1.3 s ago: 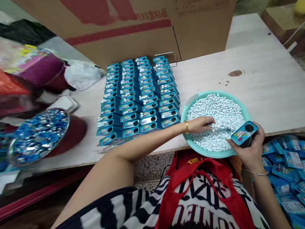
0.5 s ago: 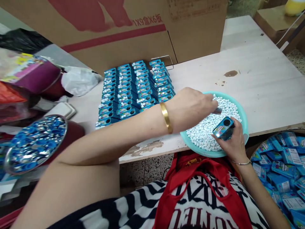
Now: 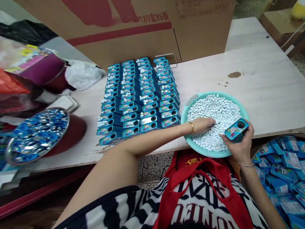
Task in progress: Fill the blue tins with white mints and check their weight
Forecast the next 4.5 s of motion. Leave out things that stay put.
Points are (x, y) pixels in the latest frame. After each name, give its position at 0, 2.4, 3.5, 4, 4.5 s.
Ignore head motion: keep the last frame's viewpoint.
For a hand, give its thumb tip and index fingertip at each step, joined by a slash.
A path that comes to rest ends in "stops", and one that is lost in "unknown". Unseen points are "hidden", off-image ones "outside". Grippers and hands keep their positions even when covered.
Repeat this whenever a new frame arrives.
narrow metal scoop: (215, 124) hidden (216, 118) (223, 121) (231, 124)
blue mint tin: (237, 130) (226, 131) (232, 131) (222, 130) (229, 125)
left hand: (210, 128)/(213, 127) (217, 116)/(214, 121) (206, 123)/(209, 119) (208, 119)/(210, 124) (225, 138)/(217, 127)
right hand: (220, 137)/(246, 120) (213, 135)/(233, 118) (218, 137)/(241, 120) (209, 136)/(229, 118) (210, 134)/(229, 118)

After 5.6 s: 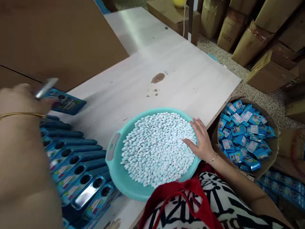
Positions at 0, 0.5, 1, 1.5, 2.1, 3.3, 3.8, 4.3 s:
narrow metal scoop: hidden (150, 145) (159, 135) (168, 151) (149, 158) (139, 134) (166, 151) (154, 167)
blue mint tin: hidden hidden hidden (219, 132) (199, 136) (189, 136) (195, 130) (181, 145)
right hand: (185, 139)/(189, 121) (241, 126)/(251, 128) unknown

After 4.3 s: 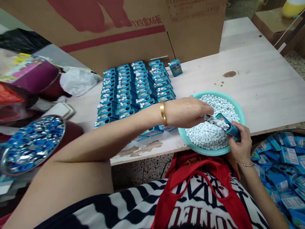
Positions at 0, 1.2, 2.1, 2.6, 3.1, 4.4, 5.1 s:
narrow metal scoop: (215, 121) (209, 126) (208, 116) (209, 130) (224, 121) (213, 119) (233, 121)
blue mint tin: (229, 127) (234, 123) (230, 125) (232, 123) (228, 126) (229, 125) (229, 130)
left hand: (203, 120)/(208, 120) (200, 130)/(203, 127) (200, 114)/(202, 115) (202, 132)/(206, 130) (210, 118)/(214, 120) (203, 121)/(207, 120) (219, 130)/(227, 118)
right hand: (229, 134)/(232, 123) (230, 130)/(238, 122) (228, 130)/(234, 121) (228, 129)/(236, 121) (227, 131)/(231, 122) (227, 131)/(232, 122) (224, 134)/(230, 124)

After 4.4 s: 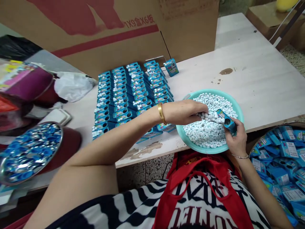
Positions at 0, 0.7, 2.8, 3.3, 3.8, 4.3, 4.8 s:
narrow metal scoop: (211, 117) (231, 118) (208, 128) (213, 128) (210, 116) (217, 118) (209, 119)
blue mint tin: (227, 122) (227, 127) (175, 73) stops
blue mint tin: hidden hidden (264, 172) (235, 169) (233, 129) (221, 124) (236, 120)
left hand: (200, 119)/(205, 118) (217, 128)/(224, 115) (203, 133)/(211, 132) (208, 132)/(211, 127) (202, 119)/(207, 115) (203, 117)/(205, 121) (201, 121)/(205, 121)
right hand: (226, 128)/(230, 119) (222, 131)/(228, 121) (278, 185)/(264, 164) (234, 175)/(231, 162) (228, 134)/(234, 122) (214, 130)/(220, 118) (233, 122)/(240, 116)

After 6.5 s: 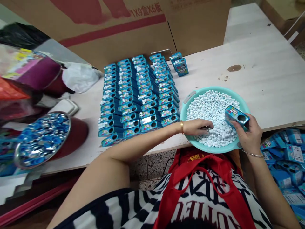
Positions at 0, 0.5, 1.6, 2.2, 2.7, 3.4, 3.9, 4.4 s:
narrow metal scoop: (212, 129) (220, 119) (212, 121) (223, 105) (214, 123) (219, 118) (229, 115) (205, 60)
blue mint tin: (237, 118) (225, 122) (233, 119) (228, 121) (236, 118) (225, 122) (225, 123) (205, 73)
left hand: (208, 134)/(212, 131) (207, 117)/(209, 121) (205, 125)/(209, 122) (209, 103)/(211, 105) (207, 128)/(211, 128) (206, 117)/(213, 118) (217, 128)/(225, 114) (201, 74)/(198, 69)
right hand: (232, 123)/(240, 114) (220, 127)/(225, 117) (230, 124)/(237, 114) (223, 128)/(232, 117) (230, 123)/(239, 114) (221, 127)/(227, 117) (221, 129)/(227, 119) (226, 130)/(233, 118)

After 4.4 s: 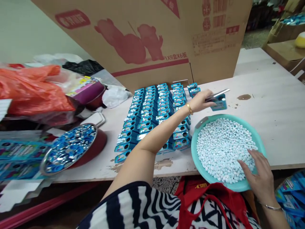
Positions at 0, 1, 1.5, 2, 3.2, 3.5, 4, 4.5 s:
narrow metal scoop: (219, 94) (225, 140) (222, 132) (203, 161) (204, 149) (212, 144) (230, 145) (229, 141)
blue mint tin: (218, 103) (196, 97) stops
blue mint tin: hidden hidden hidden hidden outside (277, 175) (270, 168) (260, 155)
left hand: (215, 104)/(213, 100) (220, 144)/(225, 142) (214, 135)/(217, 131) (206, 173)/(199, 172) (200, 158)/(196, 157) (209, 146)/(210, 145) (226, 152)/(228, 150) (221, 145)/(221, 141)
right hand: (240, 162)/(247, 150) outside unknown

